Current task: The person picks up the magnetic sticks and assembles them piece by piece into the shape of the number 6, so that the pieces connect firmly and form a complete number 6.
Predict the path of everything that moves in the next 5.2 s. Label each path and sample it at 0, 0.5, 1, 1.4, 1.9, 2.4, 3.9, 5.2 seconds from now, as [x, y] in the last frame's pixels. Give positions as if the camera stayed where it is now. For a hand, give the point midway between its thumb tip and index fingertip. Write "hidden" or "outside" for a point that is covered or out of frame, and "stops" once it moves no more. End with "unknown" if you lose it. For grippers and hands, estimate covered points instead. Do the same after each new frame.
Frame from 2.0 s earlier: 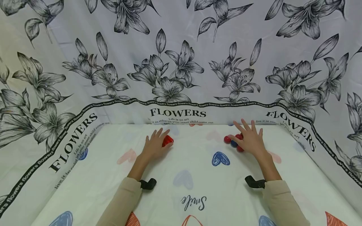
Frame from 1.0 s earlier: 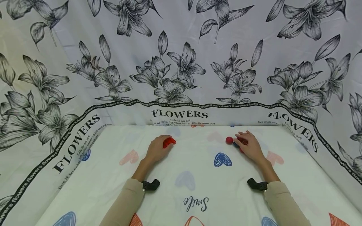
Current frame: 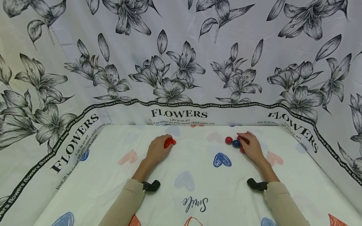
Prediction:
red magnetic stick: [172, 141] [174, 142] [175, 144] [177, 145] [177, 143] [177, 142] [184, 140] [186, 146]
red magnetic ball: [240, 139] [240, 138] [240, 139] [240, 139] [240, 139] [240, 139] [239, 128] [213, 139]
left hand: [168, 142] [169, 142] [170, 144] [171, 144] [171, 144] [171, 143] [179, 141] [183, 147]
right hand: [237, 137] [236, 137] [236, 138] [236, 138] [236, 137] [236, 138] [234, 127] [209, 137]

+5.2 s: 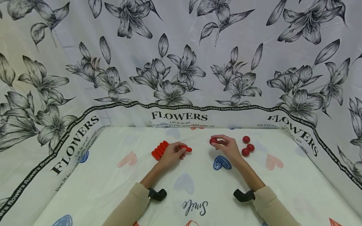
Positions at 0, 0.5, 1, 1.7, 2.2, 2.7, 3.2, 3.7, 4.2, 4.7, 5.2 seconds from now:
red magnetic stick: [186, 149] [187, 150] [189, 151] [191, 153] stops
red magnetic ball: [213, 141] [207, 149] [205, 152] [204, 153] [203, 153] stops
left hand: [183, 149] [184, 151] [185, 151] [189, 154] stops
right hand: [209, 140] [203, 148] [202, 151] [200, 153] [199, 153] [199, 153] [199, 153] [199, 153] [210, 144] [225, 136] [230, 137]

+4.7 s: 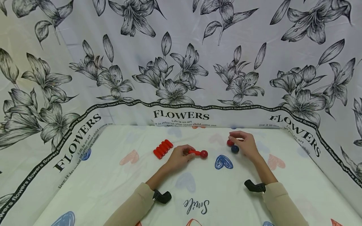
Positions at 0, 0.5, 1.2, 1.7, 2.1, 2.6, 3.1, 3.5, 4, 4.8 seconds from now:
red magnetic ball: [230, 143] [230, 143] [230, 143] [230, 143] [230, 143] [231, 139] [230, 136] [227, 138] [222, 140] [213, 144]
right hand: [227, 136] [232, 136] [228, 139] [228, 140] [226, 141] [227, 139] [225, 136] [222, 138] [217, 140] [208, 145]

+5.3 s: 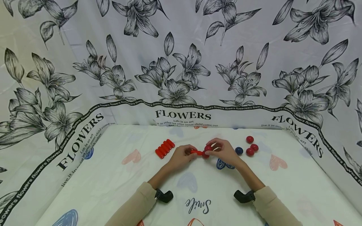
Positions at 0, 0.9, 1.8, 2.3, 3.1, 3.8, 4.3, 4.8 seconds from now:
red magnetic stick: [197, 152] [196, 152] [198, 152] [199, 153] [203, 152] [204, 151] [204, 156] [203, 157]
red magnetic ball: [205, 154] hidden [206, 153] [207, 154] [211, 151] [213, 151] [213, 154] [212, 156]
red magnetic ball: [208, 149] [200, 157] [198, 161] [198, 161] [197, 161] [195, 156] stops
right hand: [204, 149] [195, 159] [200, 152] [198, 155] [202, 153] [203, 153] [204, 157] [202, 158]

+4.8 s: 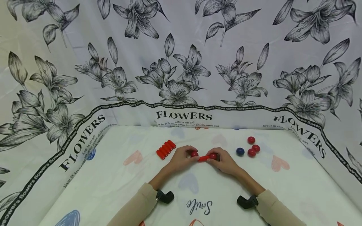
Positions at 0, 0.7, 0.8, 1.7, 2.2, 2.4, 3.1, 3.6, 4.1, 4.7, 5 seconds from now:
red magnetic stick: [171, 144] [171, 144] [171, 144] [171, 144] [172, 145] [172, 145] [175, 140] [175, 141] [175, 140] [177, 139] [181, 141]
left hand: [194, 156] [195, 156] [195, 155] [173, 141] [173, 145] [173, 144] [176, 141] [176, 141] [174, 140] [176, 140] [181, 142]

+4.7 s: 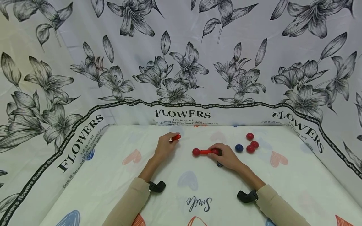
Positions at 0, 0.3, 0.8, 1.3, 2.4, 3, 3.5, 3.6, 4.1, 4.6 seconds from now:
red magnetic stick: [176, 137] [180, 139] [185, 140] [188, 150] [197, 162] stops
left hand: [175, 138] [180, 140] [185, 145] [189, 154] [197, 169] stops
right hand: [205, 153] [205, 153] [208, 151] [209, 151] [207, 152] [207, 152] [207, 152] [207, 152] [208, 151] [228, 137]

